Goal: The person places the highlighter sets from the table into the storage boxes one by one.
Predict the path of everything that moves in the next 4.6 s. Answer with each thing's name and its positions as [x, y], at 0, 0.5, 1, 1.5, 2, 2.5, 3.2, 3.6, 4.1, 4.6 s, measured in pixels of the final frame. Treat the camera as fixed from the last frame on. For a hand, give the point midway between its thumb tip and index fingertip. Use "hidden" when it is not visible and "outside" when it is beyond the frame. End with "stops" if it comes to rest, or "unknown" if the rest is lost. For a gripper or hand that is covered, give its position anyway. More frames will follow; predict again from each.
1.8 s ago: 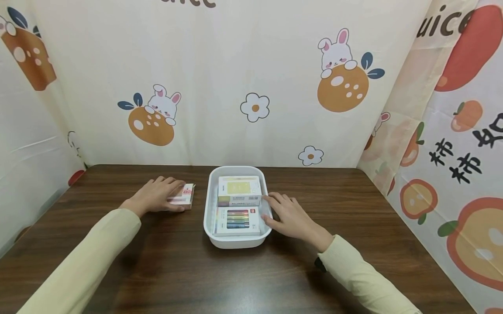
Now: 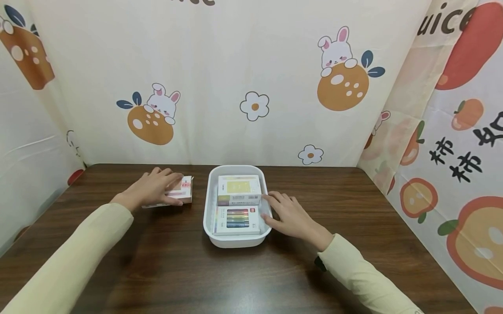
white and pink highlighter box: [173, 190] [176, 187] [181, 182] [194, 186] [212, 194] [228, 200] [240, 208] [241, 212] [240, 215] hidden
left hand: [180, 191] [185, 187] [190, 183] [204, 188] [222, 197] [239, 202] [251, 209] [252, 214] [251, 216] unknown

